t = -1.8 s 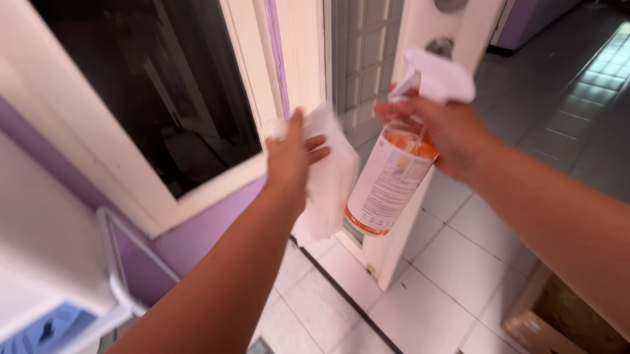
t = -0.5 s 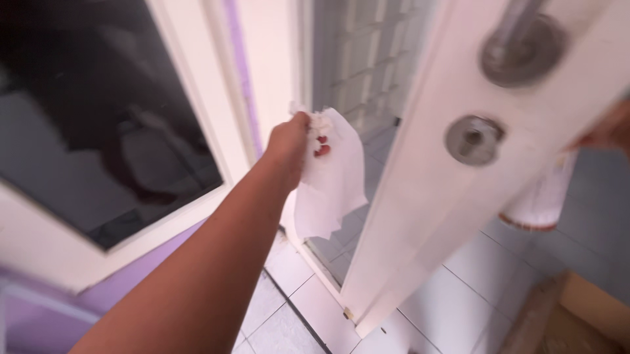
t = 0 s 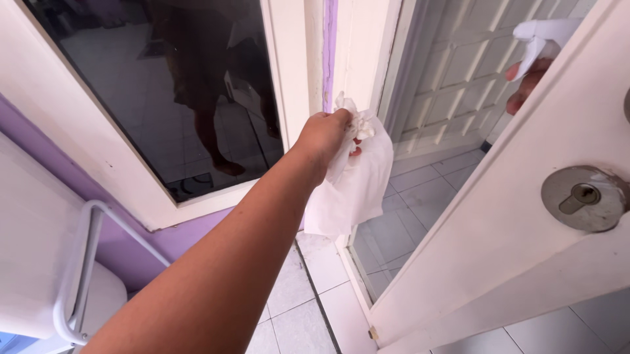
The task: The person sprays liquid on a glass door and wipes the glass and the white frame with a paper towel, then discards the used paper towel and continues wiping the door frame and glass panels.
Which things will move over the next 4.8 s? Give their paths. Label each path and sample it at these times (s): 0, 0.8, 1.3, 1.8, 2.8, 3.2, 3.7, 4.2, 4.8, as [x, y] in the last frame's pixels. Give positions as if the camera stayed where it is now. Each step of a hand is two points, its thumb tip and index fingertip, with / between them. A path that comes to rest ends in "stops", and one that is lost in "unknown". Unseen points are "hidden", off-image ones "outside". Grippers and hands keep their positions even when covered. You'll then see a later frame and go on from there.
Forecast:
spray bottle with orange liquid: [537, 61] [613, 191] outside outside outside outside outside outside outside
white paper towel sheet: [352, 182] [424, 160] [468, 177] [418, 154] [379, 116] [380, 116] [321, 177] [375, 242] [450, 333]
crumpled paper towel wad: [354, 122] [426, 78] [421, 52] [414, 14] outside outside [227, 52] [284, 131] [396, 285]
left hand: [348, 114]/[357, 128] [414, 68]/[422, 85] [477, 70]/[456, 73] [431, 42]/[398, 39] outside outside [240, 70]/[189, 78] [415, 94]/[359, 96] [426, 274]/[375, 315]
right hand: [533, 111]/[525, 95] [597, 55]/[573, 48] outside/[607, 69] outside outside/[612, 73] outside outside outside/[628, 6] outside

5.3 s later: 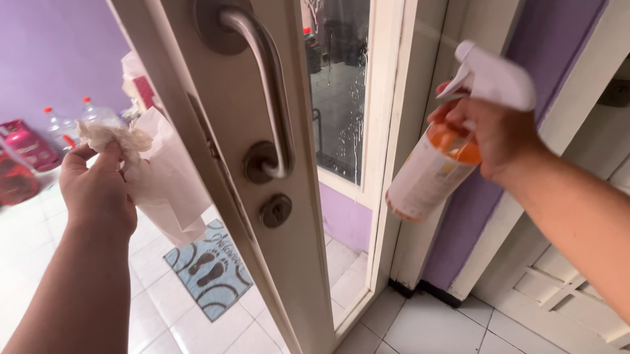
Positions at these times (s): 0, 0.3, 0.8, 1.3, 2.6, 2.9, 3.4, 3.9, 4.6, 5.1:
spray bottle with orange liquid: [438, 162] [468, 168] [456, 263] [462, 344] outside [431, 334] [498, 323] [480, 278] [494, 288] [442, 289]
white paper towel sheet: [172, 182] [163, 220] [158, 303] [169, 349] [225, 353] [328, 346] [406, 306] [414, 260] [386, 294] [382, 309]
crumpled paper towel wad: [116, 140] [90, 187] [80, 288] [101, 339] [184, 319] [306, 284] [442, 239] [462, 210] hidden hidden
left hand: [111, 142]/[103, 142] [88, 175]/[76, 175] [81, 264]/[75, 261] [94, 312]/[93, 311] [180, 311]/[176, 307] [306, 298]/[299, 284] [433, 254]/[411, 224] [396, 206]/[407, 206] [377, 257]/[380, 256] [370, 285]/[372, 278]
right hand: [461, 115]/[459, 56] [482, 111]/[476, 61] [439, 202]/[438, 193] [435, 295]/[424, 281] [436, 306]/[427, 290] [429, 268]/[402, 230] [475, 245]/[434, 178] [477, 224]/[466, 174] [478, 251]/[495, 251] [438, 265]/[448, 260]

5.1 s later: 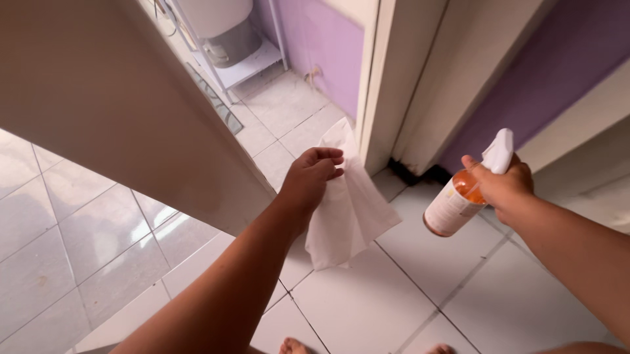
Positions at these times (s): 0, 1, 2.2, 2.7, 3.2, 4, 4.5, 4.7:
spray bottle with orange liquid: [461, 197] [426, 207] [456, 236] stops
white paper towel sheet: [345, 208] [339, 216] outside hidden hidden hidden hidden outside
left hand: [332, 167]/[342, 156] [322, 188]/[330, 174] outside unknown
right hand: [466, 159]/[486, 157] [419, 195]/[441, 178] outside unknown

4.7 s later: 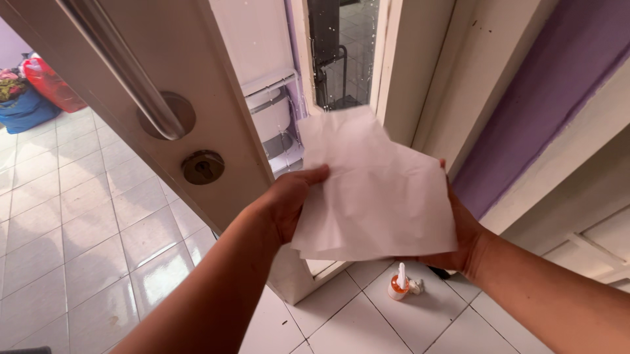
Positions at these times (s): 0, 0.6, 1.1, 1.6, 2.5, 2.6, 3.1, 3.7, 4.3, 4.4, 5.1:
white paper towel sheet: [372, 192] [366, 177] [399, 188] [369, 203] [431, 29] outside outside outside outside outside outside
white door with glass panel and metal handle: [261, 148] [261, 148] [261, 148] [261, 148] [261, 148] [261, 148] [261, 148] [236, 11] [245, 26] [249, 19] [242, 13]
left hand: [326, 168]/[344, 180] [326, 184]/[337, 163] [309, 186]/[321, 176] [334, 186]/[354, 177] [293, 129]/[306, 142] [271, 139]/[285, 159] outside/[155, 9] outside outside outside outside
right hand: [419, 167]/[373, 206] [418, 174]/[409, 164] [458, 157]/[435, 161] [370, 193]/[355, 171] [417, 36]/[427, 24] [411, 4]/outside outside outside outside outside [304, 26]/outside

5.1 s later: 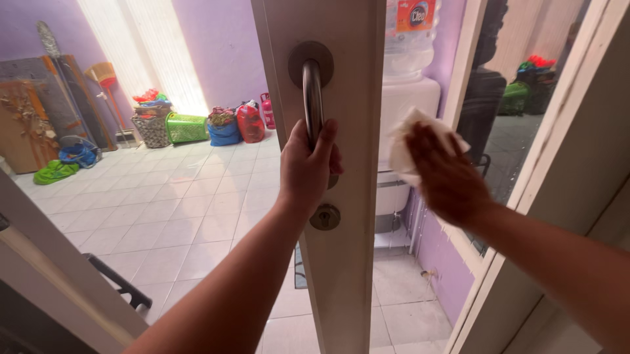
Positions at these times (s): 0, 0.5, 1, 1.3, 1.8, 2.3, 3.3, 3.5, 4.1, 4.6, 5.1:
white paper towel sheet: [418, 143] [406, 145] [398, 84] [422, 171] [462, 144] [494, 127] [477, 142] [507, 94] [516, 125] [535, 106] [531, 117]
white door with glass panel and metal handle: [376, 187] [362, 188] [367, 189] [367, 187] [367, 150] [394, 136] [409, 131] [408, 131] [414, 133] stops
left hand: [331, 122]/[324, 132] [309, 131]/[314, 142] [311, 134]/[319, 148] [311, 123]/[318, 135] [336, 91]/[339, 108] [369, 76]/[370, 93] [374, 69]/[377, 83] stops
right hand: [421, 174]/[410, 133] [418, 168]/[395, 138] [396, 113]/[386, 68] [442, 177]/[414, 153] [469, 166]/[451, 132] [505, 146]/[483, 114] [491, 152]/[484, 132] [528, 87]/[525, 87] [533, 122]/[535, 122] [550, 103]/[555, 105] [555, 105]/[555, 107]

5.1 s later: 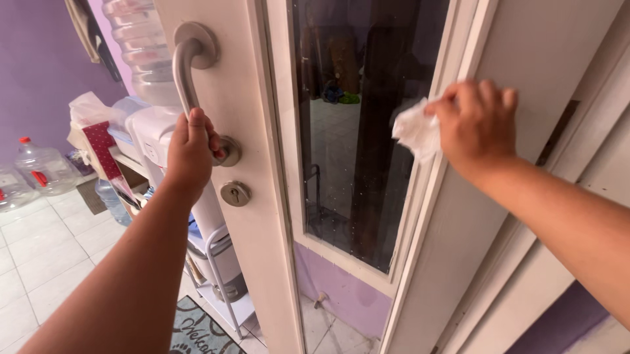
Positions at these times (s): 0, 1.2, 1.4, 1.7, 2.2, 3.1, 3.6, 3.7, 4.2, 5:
white paper towel sheet: [417, 130] [355, 243] [354, 248] [317, 231] [286, 229] [382, 187] [352, 170] [390, 167] [350, 177] [330, 184]
white door with glass panel and metal handle: [287, 182] [290, 179] [285, 176] [274, 183] stops
left hand: [196, 107]/[211, 128] [209, 90]/[223, 106] [214, 84]/[227, 92] [235, 142]/[209, 119] [285, 217]/[304, 220] [248, 199]/[260, 205] [250, 195]/[260, 203] [251, 195]/[262, 203] [265, 197]/[278, 201] [274, 203]/[272, 192]
right hand: [438, 113]/[436, 115] [370, 237]/[363, 228] [365, 250]/[362, 240] [339, 216]/[341, 214] [266, 260]/[276, 241] [371, 193]/[406, 186] [345, 186]/[352, 153] [375, 176]/[399, 152] [350, 198]/[337, 173] [330, 204]/[315, 183]

